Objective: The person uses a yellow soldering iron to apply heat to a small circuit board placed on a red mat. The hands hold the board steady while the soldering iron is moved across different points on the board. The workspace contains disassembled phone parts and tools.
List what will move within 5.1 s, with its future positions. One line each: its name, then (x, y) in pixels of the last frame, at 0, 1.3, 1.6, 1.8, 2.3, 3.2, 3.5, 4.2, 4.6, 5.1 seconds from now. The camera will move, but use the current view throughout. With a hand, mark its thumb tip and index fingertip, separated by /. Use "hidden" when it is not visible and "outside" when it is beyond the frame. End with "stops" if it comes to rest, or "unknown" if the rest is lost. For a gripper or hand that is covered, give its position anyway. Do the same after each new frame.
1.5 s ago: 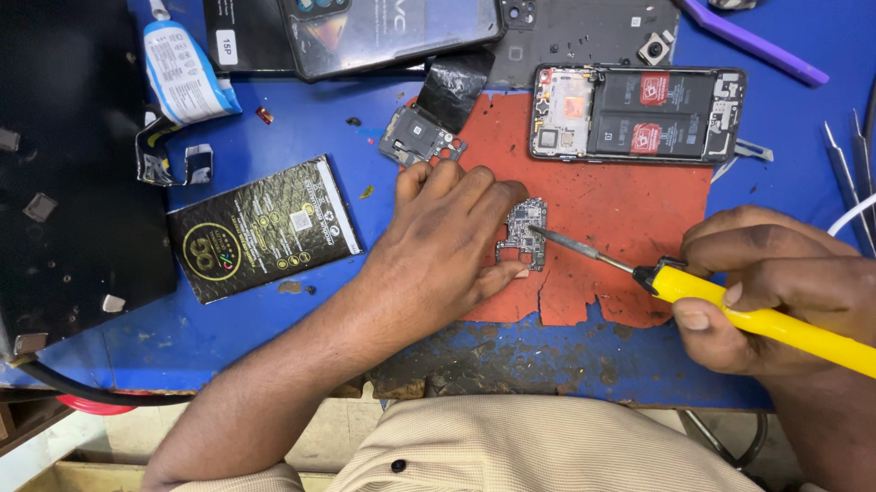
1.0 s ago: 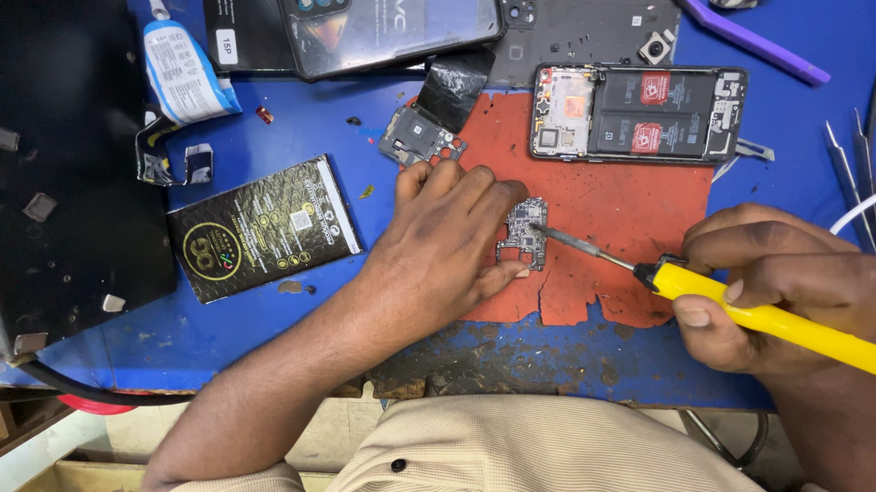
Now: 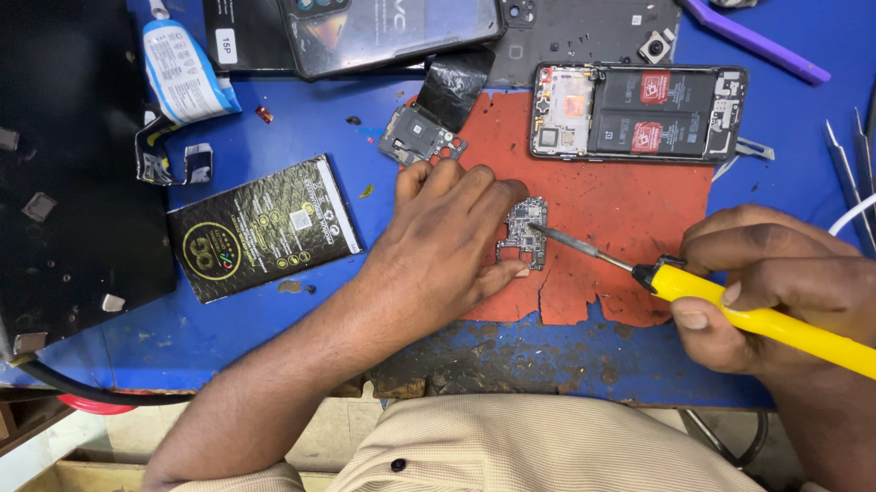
right hand: (669, 296)/(743, 297) (665, 298)/(736, 303) (665, 298)/(737, 302) (667, 296)/(735, 300) (664, 292)/(733, 297) (656, 293)/(730, 302) (669, 299)/(744, 310) (669, 299)/(741, 305) (673, 299)/(746, 307) (675, 298)/(752, 315)

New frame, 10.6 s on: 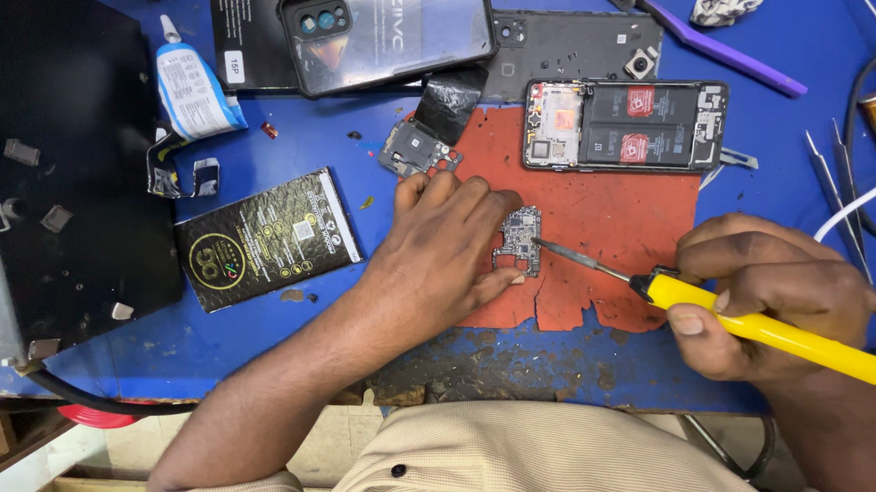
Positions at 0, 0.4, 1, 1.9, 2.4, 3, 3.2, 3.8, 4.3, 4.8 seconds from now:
yellow soldering iron: (699, 302) (702, 303) (703, 303) (736, 298) (599, 378) (442, 329) (440, 360) (459, 373) (525, 333) (523, 328)
left hand: (516, 286)/(517, 206) (516, 286)/(517, 205) (517, 289)/(518, 207) (526, 289)/(524, 195) (594, 389)/(595, 312) (467, 305)/(462, 292) (466, 328)/(454, 323) (491, 337)/(471, 337) (522, 318)/(562, 314) (518, 320)/(564, 311)
right hand: (668, 302)/(738, 318) (671, 303)/(738, 315) (671, 300)/(739, 316) (713, 290)/(772, 292) (591, 388)/(606, 360) outside/(745, 482) (772, 233)/(800, 205) (748, 122)/(777, 83) (758, 93)/(788, 46) (752, 68)/(786, 11)

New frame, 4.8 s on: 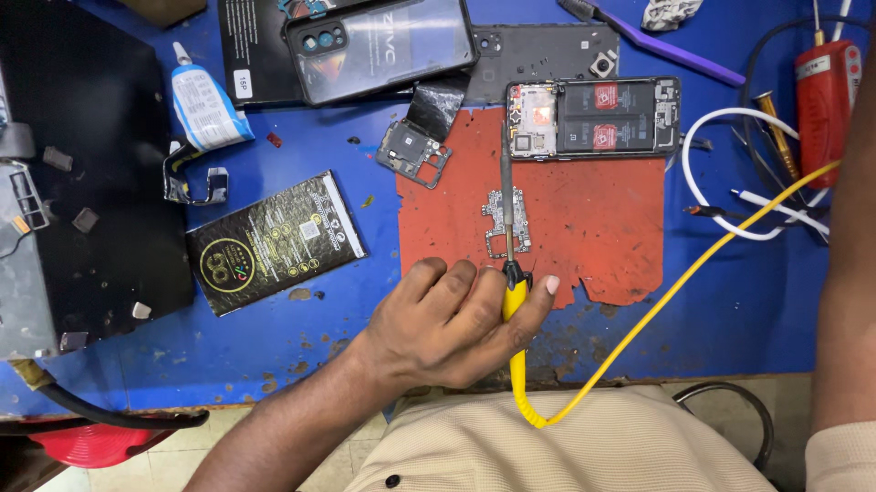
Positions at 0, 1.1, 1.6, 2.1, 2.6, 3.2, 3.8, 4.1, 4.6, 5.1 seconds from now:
yellow soldering iron: (516, 303) (527, 299) (618, 276) (822, 214) (788, 207) (756, 201) (694, 267) (695, 270) (678, 272) (675, 268)
small circuit board: (506, 221) (506, 221) (506, 221) (506, 221) (506, 267) (506, 240) (512, 255) stops
left hand: (510, 300)/(550, 282) (517, 294)/(543, 258) (555, 261)/(564, 221) (597, 293)/(646, 247) (498, 256)/(508, 224) (505, 287)/(494, 199) (508, 305)/(502, 222) (505, 309)/(499, 227) stops
right hand: (669, 80)/(684, 37) (611, 315)/(577, 278) outside/(642, 464) (760, 249)/(780, 187) outside/(866, 90) (776, 192)/(769, 187) (697, 262)/(709, 245) (692, 266)/(706, 249) (675, 269)/(688, 252) (668, 258)/(678, 247)

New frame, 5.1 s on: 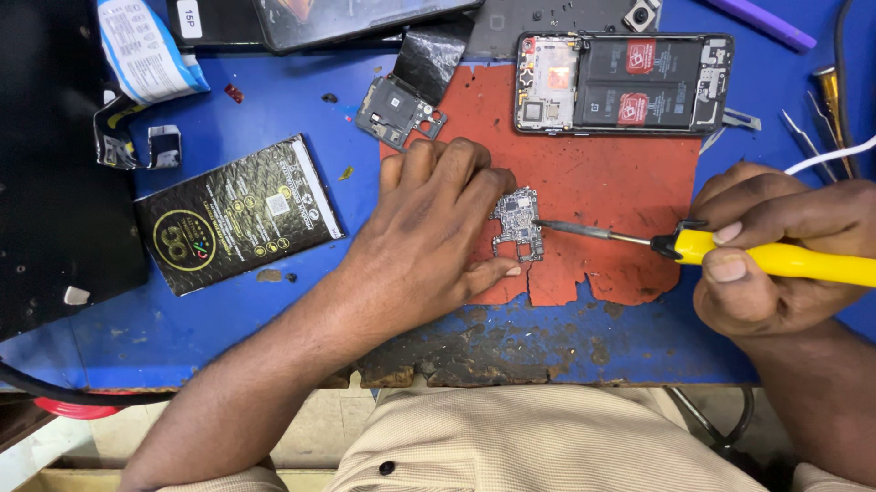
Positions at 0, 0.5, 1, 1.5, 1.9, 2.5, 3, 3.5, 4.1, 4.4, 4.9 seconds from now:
right hand: (722, 240)/(734, 224) (719, 245)/(732, 226) (719, 250)/(754, 222) (712, 247)/(743, 222) (713, 245)/(752, 217) (712, 247)/(753, 215) (712, 245)/(750, 213) (710, 245)/(750, 211) (713, 243)/(740, 217) (708, 242)/(735, 217) (714, 240)/(727, 224)

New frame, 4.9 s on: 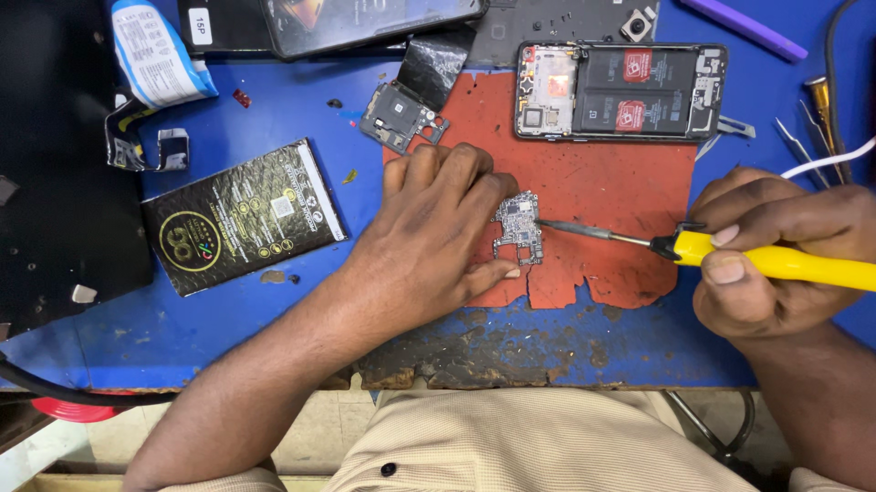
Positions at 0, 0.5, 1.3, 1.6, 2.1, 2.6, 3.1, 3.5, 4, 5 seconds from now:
right hand: (719, 247)/(732, 230) (718, 249)/(732, 232) (715, 251)/(726, 237) (712, 249)/(723, 236) (708, 257)/(727, 237) (710, 254)/(729, 233) (709, 255)/(731, 231) (706, 255)/(735, 227) stops

